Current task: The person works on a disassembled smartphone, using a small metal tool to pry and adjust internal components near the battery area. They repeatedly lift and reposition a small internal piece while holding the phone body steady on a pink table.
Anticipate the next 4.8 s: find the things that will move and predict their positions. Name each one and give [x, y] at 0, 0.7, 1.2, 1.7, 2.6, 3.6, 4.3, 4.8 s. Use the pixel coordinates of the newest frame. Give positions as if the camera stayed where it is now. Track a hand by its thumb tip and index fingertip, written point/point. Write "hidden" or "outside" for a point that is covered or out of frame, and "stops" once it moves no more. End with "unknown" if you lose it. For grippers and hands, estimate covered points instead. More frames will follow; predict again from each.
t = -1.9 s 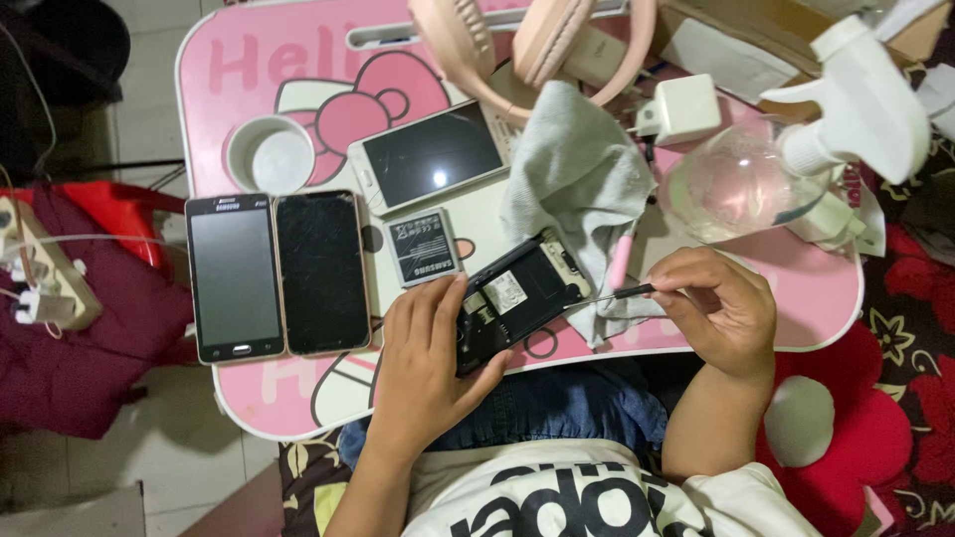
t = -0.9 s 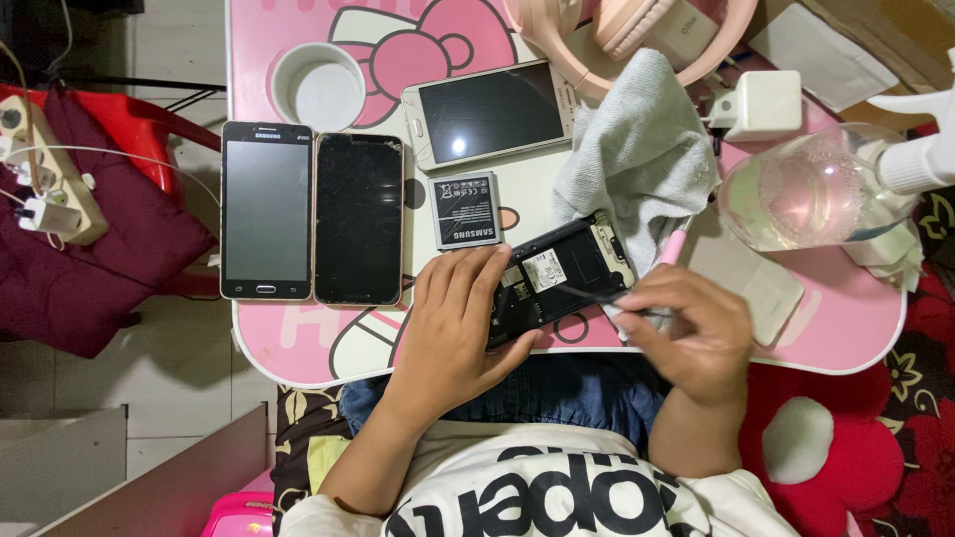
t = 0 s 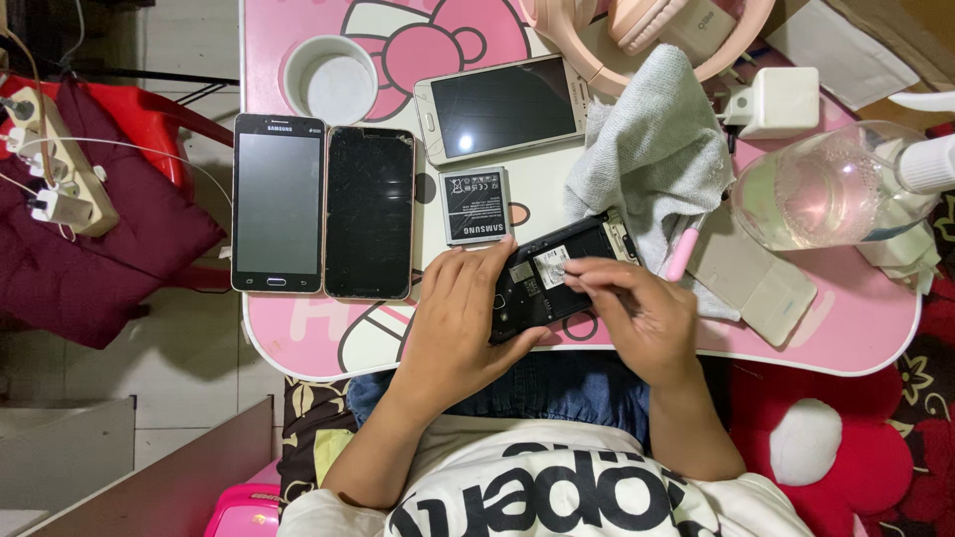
small black screwdriver: [585, 279] [554, 292] [553, 278] [592, 246] hidden hidden hidden hidden
right hand: [592, 283]/[586, 273] [540, 303]/[536, 278] [545, 277]/[541, 263] [582, 240]/[596, 204] [619, 281]/[619, 260] [628, 281]/[622, 270] [579, 305]/[571, 287] [610, 286]/[598, 267]

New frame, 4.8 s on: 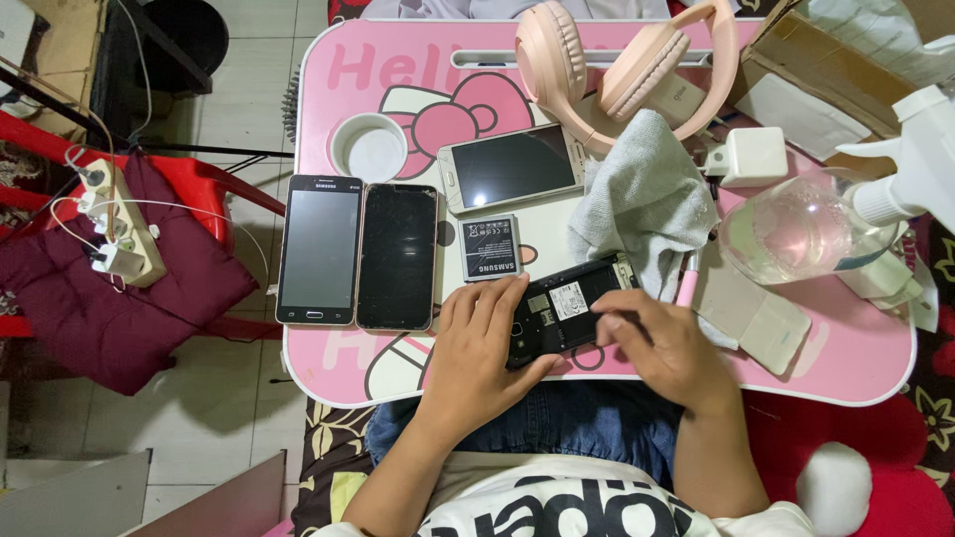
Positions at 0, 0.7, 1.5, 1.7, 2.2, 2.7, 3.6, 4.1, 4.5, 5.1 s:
small black screwdriver: hidden hidden hidden hidden [549, 313] [546, 319] [561, 301] [559, 316] [579, 308] [560, 306]
right hand: [613, 322]/[601, 306] [548, 326]/[538, 321] [542, 335]/[539, 325] [541, 332]/[534, 323] [535, 310]/[534, 295] [533, 319]/[535, 304] [549, 302]/[543, 261] [548, 319]/[537, 288] [570, 298]/[561, 278] [551, 303]/[544, 287]

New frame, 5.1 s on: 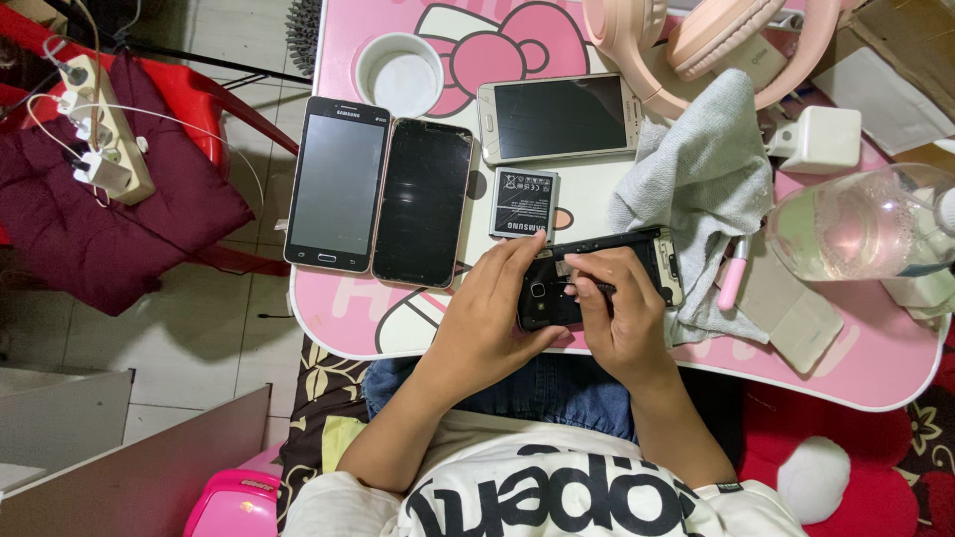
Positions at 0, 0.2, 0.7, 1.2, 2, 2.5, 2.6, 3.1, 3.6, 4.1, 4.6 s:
disassembled black smartphone: [597, 277] [599, 277] [599, 277] [611, 277] [614, 285] [616, 290] [615, 290] [609, 288] [600, 273] stops
left hand: [565, 340]/[540, 234] [567, 343]/[540, 233] [568, 340]/[541, 232] [551, 307]/[554, 268] [551, 313]/[556, 290] [557, 307]/[568, 291] [553, 310]/[566, 292] [553, 316]/[563, 301] [553, 299]/[566, 249] [501, 281]/[530, 241] [519, 275]/[530, 244]
right hand: [581, 276]/[576, 257] [576, 277]/[571, 261] [577, 274]/[571, 257] [539, 286]/[536, 258] [548, 313]/[565, 297] [561, 313]/[561, 294] [558, 313]/[563, 297] [546, 338]/[568, 308] [562, 295]/[580, 280] [565, 281]/[587, 275] [556, 284]/[584, 277]

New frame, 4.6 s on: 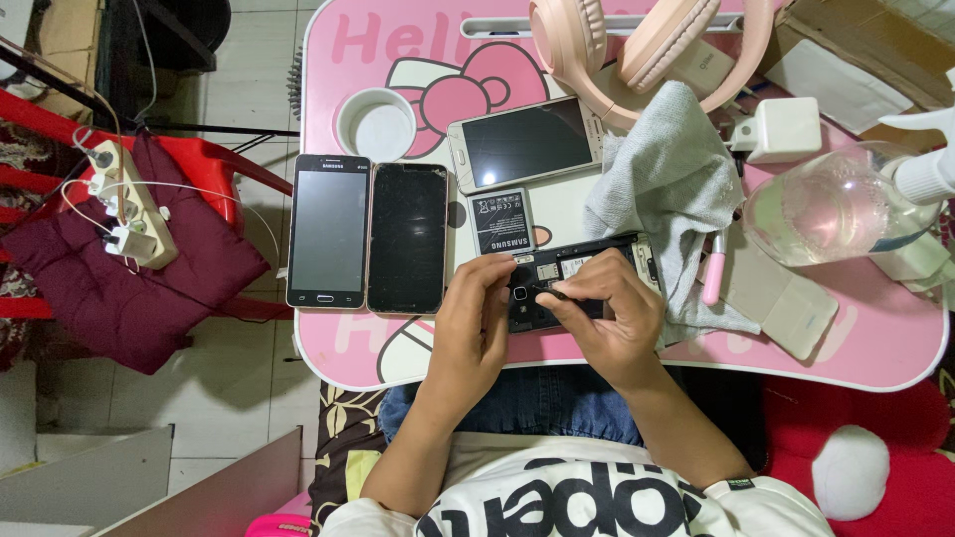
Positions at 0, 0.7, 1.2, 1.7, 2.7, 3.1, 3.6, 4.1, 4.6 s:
disassembled black smartphone: [577, 282] [594, 290] stops
left hand: [506, 294]/[510, 264] [563, 330]/[541, 266] [550, 320]/[548, 302] [546, 322]/[550, 306] [556, 328]/[547, 309] [549, 317]/[547, 307] [549, 320]/[553, 305] [558, 321]/[549, 297] [555, 317]/[555, 304]
right hand: [540, 299]/[564, 289] [537, 306]/[541, 288] [534, 318]/[555, 302] [548, 321]/[547, 302] [542, 330]/[559, 315] [553, 322]/[553, 301] [539, 316]/[563, 299] [553, 313]/[568, 298] [556, 323]/[558, 304]

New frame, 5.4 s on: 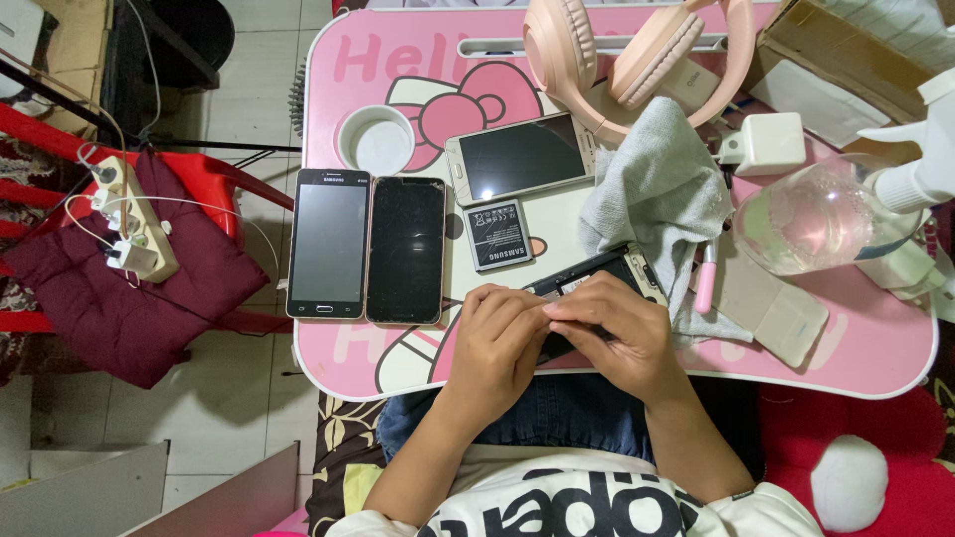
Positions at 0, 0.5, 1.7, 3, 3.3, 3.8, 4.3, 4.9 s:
left hand: [548, 325]/[551, 311] [551, 331]/[550, 316] [547, 323]/[543, 306] [512, 312]/[508, 296] [511, 312]/[507, 296] [518, 321]/[519, 300] [516, 328]/[520, 308] [530, 328]/[513, 317]
right hand: [550, 326]/[554, 308] [543, 329]/[569, 316] [554, 321]/[556, 302] [568, 312]/[574, 294] [570, 311]/[573, 294] [542, 316]/[535, 285] [532, 326]/[514, 301] [525, 328]/[538, 309]

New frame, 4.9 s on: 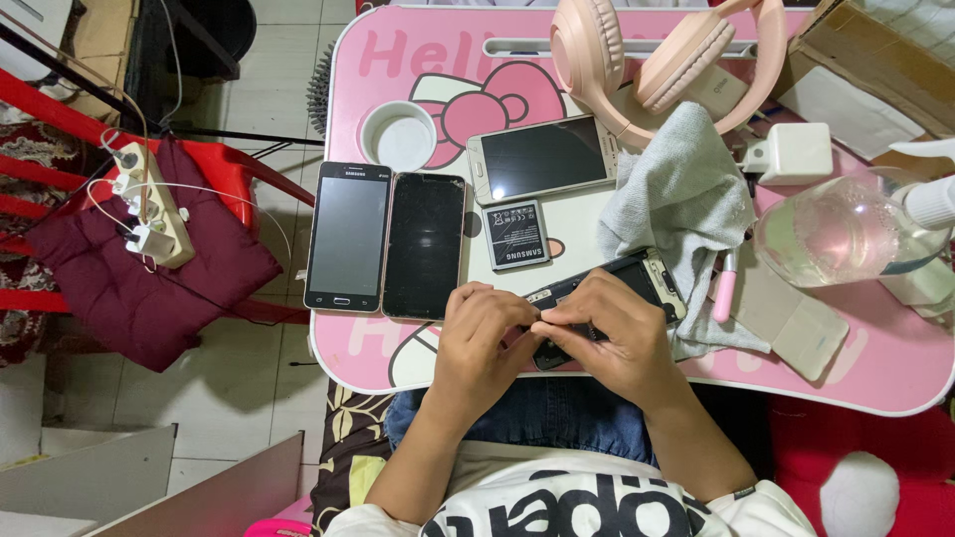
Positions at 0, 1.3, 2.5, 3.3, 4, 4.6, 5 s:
disassembled black smartphone: [603, 307] [601, 308] [598, 311] [548, 319] [549, 321] stops
small black screwdriver: hidden hidden [707, 281] [652, 297] [646, 307] [649, 300] [645, 298]
left hand: [544, 331]/[529, 319] [534, 322]/[534, 307] [577, 374]/[547, 277] [579, 363]/[568, 276] [585, 362]/[569, 279] [625, 313]/[624, 291] [625, 308]/[633, 287]
right hand: [540, 330]/[554, 312] [545, 331]/[544, 302] [704, 284]/[729, 271] [645, 297]/[656, 281] [625, 307]/[643, 296] [617, 294]/[647, 297] [641, 304]/[642, 278]

